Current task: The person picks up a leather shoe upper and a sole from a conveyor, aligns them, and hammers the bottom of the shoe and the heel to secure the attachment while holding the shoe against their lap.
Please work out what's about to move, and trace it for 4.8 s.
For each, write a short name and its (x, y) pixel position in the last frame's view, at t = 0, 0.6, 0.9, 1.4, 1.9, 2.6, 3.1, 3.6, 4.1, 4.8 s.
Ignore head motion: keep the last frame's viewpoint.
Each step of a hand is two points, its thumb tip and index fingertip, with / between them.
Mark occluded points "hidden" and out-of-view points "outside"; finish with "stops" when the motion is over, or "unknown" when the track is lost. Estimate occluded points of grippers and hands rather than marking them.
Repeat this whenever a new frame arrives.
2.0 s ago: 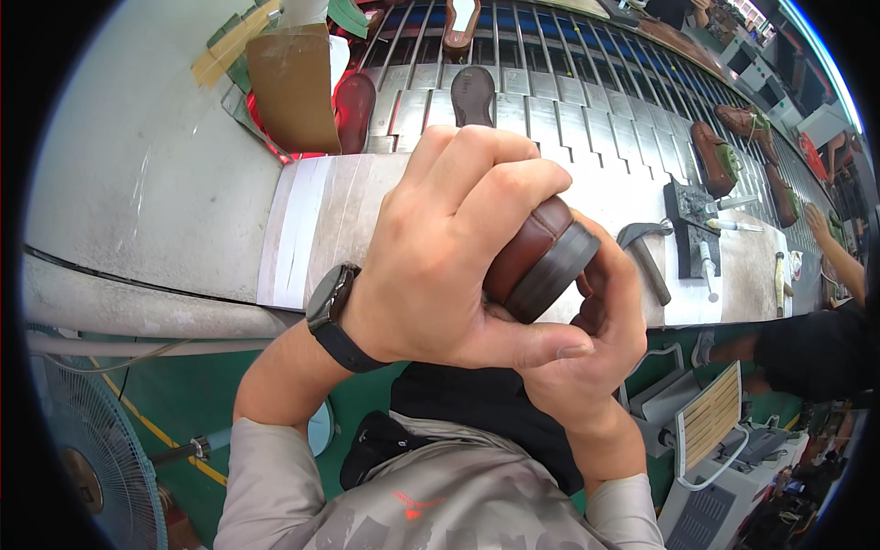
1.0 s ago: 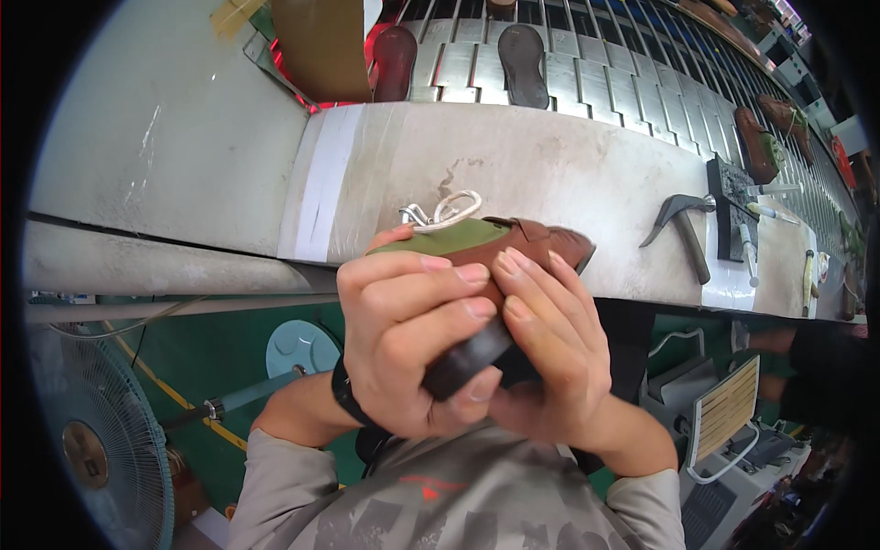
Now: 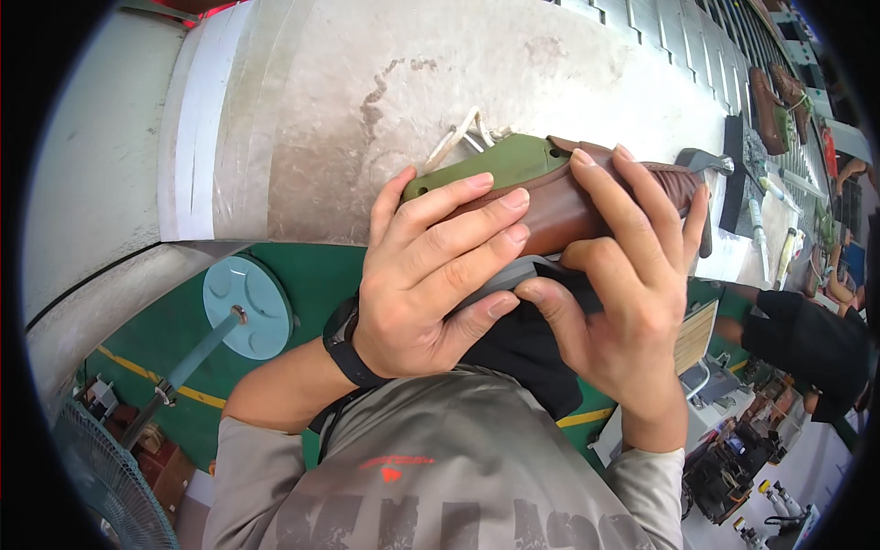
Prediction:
brown leather shoe with black sole on green last: (547, 206) (550, 208) (562, 205) (578, 203) (575, 201) (572, 202) (498, 308) (522, 385) (516, 386) (523, 366)
left hand: (512, 298)/(522, 229) (530, 250)/(514, 175) (540, 241)/(525, 179) (550, 242)/(573, 130) (550, 244)/(583, 135) (552, 208)/(578, 132) (500, 98)/(545, 158) (647, 299)/(574, 278) (625, 284)/(561, 284) (601, 266)/(573, 266)
right hand: (526, 279)/(584, 268) (611, 250)/(632, 237) (609, 248)/(632, 242) (664, 234)/(651, 155) (616, 251)/(627, 149) (560, 256)/(608, 137) (564, 276)/(483, 262) (598, 358)/(562, 279) (565, 371)/(563, 306) (660, 259)/(605, 203)

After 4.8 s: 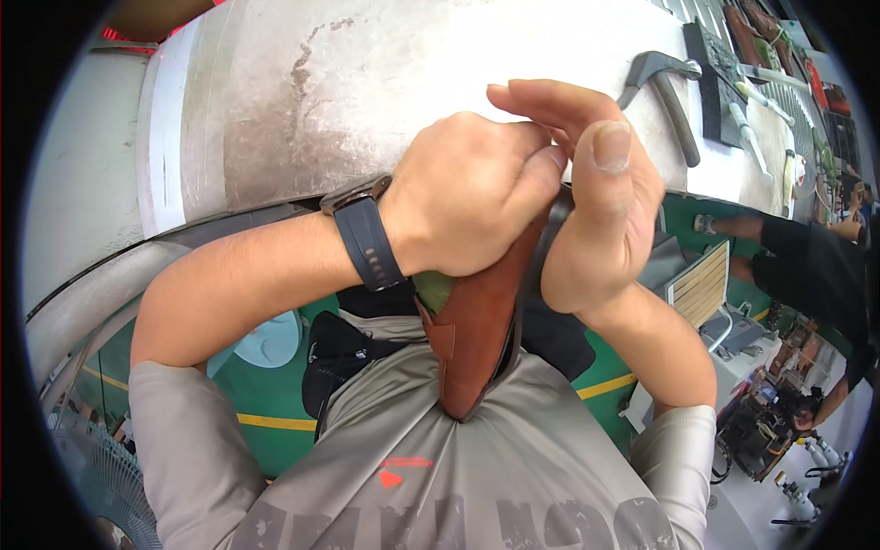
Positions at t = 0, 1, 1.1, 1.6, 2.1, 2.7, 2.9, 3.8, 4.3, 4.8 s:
brown leather shoe with black sole on green last: (481, 289) (489, 141) (486, 140) (487, 150) (488, 145) (494, 150) (491, 140) (499, 150) (467, 75) hidden
left hand: (553, 166)/(531, 181) outside/(465, 8) outside/(467, 2) outside/(478, 7) (486, 2)/outside outside outside outside/(488, 18) outside unknown
right hand: (585, 106)/(524, 86) outside outside outside (594, 37)/outside (534, 215)/(597, 105) (489, 280)/(572, 166) (539, 21)/(564, 94) outside/(552, 18) unknown

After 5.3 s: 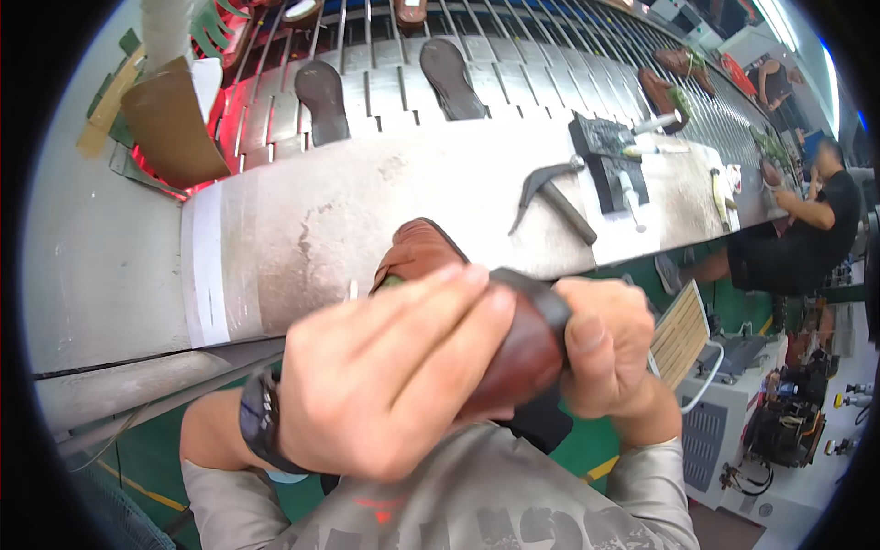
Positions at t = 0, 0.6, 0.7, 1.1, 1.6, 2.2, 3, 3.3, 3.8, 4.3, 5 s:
brown leather shoe with black sole on green last: (474, 316) (459, 344) (449, 327) (421, 262) (422, 257) (487, 205) (515, 221) (448, 330) (420, 365) (423, 360) (424, 357)
left hand: (483, 379)/(493, 287) (471, 405)/(495, 389) (465, 389)/(491, 373) (440, 328)/(463, 316) (455, 326)/(474, 309) (507, 248)/(488, 137) (476, 271)/(518, 137) (460, 347)/(441, 230) (430, 340)/(404, 285) (438, 344)/(402, 301) (437, 346)/(404, 300)
right hand: (557, 311)/(571, 349) (527, 382)/(558, 397) (518, 362)/(546, 379) (486, 278)/(498, 322) (474, 276)/(485, 290) (545, 304)/(548, 128) (530, 280)/(570, 196) (504, 335)/(498, 248) (458, 333)/(473, 357) (459, 342)/(485, 362) (462, 346)/(488, 359)

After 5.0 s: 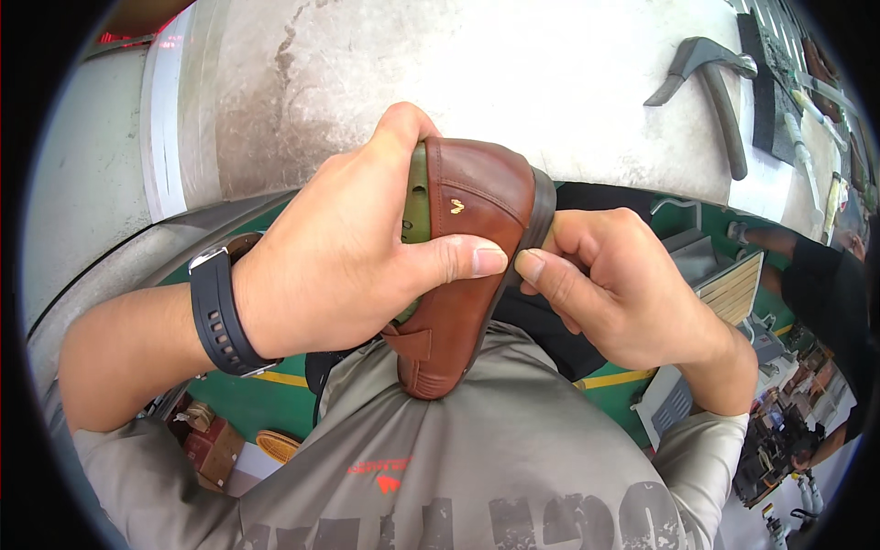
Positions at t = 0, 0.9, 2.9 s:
brown leather shoe with black sole on green last: (461, 268) (464, 274) (612, 281)
left hand: (487, 259)/(445, 162) (490, 249)/(446, 164) (594, 274)/(715, 172)
right hand: (527, 264)/(558, 292) (523, 271)/(554, 295) (590, 371)/(631, 235)

